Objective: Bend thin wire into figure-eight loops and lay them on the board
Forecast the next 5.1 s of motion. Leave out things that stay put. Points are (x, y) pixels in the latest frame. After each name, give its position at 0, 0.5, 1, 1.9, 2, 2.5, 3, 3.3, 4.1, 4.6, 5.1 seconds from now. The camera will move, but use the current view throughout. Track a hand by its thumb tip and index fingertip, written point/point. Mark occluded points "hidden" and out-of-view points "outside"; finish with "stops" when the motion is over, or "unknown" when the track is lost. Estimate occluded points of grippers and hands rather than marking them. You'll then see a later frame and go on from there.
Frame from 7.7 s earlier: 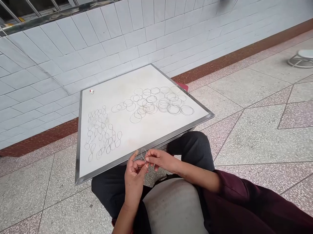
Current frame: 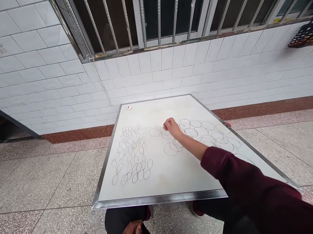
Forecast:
thin wire loop: (163, 129) (171, 211) outside outside outside outside outside outside outside outside outside
right hand: (165, 124)/(166, 124) (174, 195)/(177, 195) (202, 233)/(192, 217) outside outside outside outside outside outside outside outside/(197, 231)

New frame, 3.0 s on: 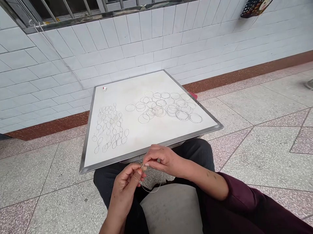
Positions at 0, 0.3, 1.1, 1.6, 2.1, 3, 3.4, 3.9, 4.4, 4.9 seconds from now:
thin wire loop: (151, 178) (153, 176) (158, 182) (158, 179) (143, 165) (138, 163) (139, 162) (140, 164) (145, 166) (148, 167)
left hand: (142, 168)/(145, 169) (142, 168)/(145, 168) (150, 178)/(151, 178) (152, 180)/(153, 183) (135, 168)/(132, 168) (130, 165)/(130, 165) (132, 164)/(131, 165) (135, 163)/(137, 164) (143, 164)/(145, 169) (143, 164)/(145, 171)
right hand: (145, 165)/(145, 167) (146, 164)/(145, 167) (153, 173)/(150, 178) (152, 175)/(149, 176) (151, 154)/(147, 157) (149, 161)/(145, 167) (147, 161)/(146, 163) (143, 166)/(142, 165) (148, 172)/(137, 150) (151, 172)/(144, 157)

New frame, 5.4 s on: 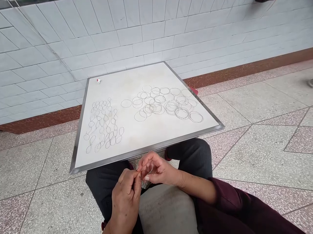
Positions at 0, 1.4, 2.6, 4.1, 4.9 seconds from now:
thin wire loop: (146, 172) (146, 170) (141, 170) (138, 175) (135, 166)
left hand: (138, 175)/(142, 180) (141, 176)/(143, 179) (142, 172)/(143, 178) (139, 176)/(139, 181) (135, 175)/(133, 166)
right hand: (145, 182)/(145, 167) (142, 175)/(144, 167) (140, 167)/(143, 167) (137, 174)/(135, 170) (137, 169)/(137, 162)

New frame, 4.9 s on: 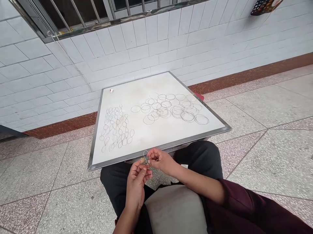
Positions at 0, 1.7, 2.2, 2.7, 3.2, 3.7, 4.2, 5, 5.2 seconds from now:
thin wire loop: (147, 161) hidden (126, 108) (122, 114) (127, 145) (130, 153) (133, 158) (136, 157) (135, 157)

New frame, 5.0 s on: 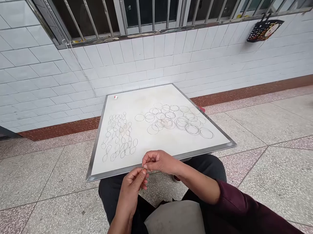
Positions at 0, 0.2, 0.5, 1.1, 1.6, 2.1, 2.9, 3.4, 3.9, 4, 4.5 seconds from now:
thin wire loop: (144, 171) (143, 171) (143, 172) (146, 174) (148, 173) (149, 174) (150, 180) (150, 178) (152, 179) (153, 182) (154, 182)
left hand: (146, 170)/(148, 173) (143, 168)/(143, 163) (144, 168)/(142, 162) (148, 170)/(145, 163) (149, 169)/(146, 163) (150, 171)/(148, 166) (152, 175)/(148, 167) (149, 171)/(138, 159) (150, 176)/(145, 166) (151, 176)/(146, 166) (153, 178)/(150, 169)
right hand: (142, 168)/(143, 167) (143, 167)/(144, 166) (143, 169)/(144, 168) (146, 170)/(145, 170) (147, 167)/(147, 167) (147, 166)/(148, 167) (149, 171)/(149, 172) (147, 169)/(146, 170) (149, 171)/(147, 171) (149, 172)/(147, 172) (151, 174)/(150, 173)

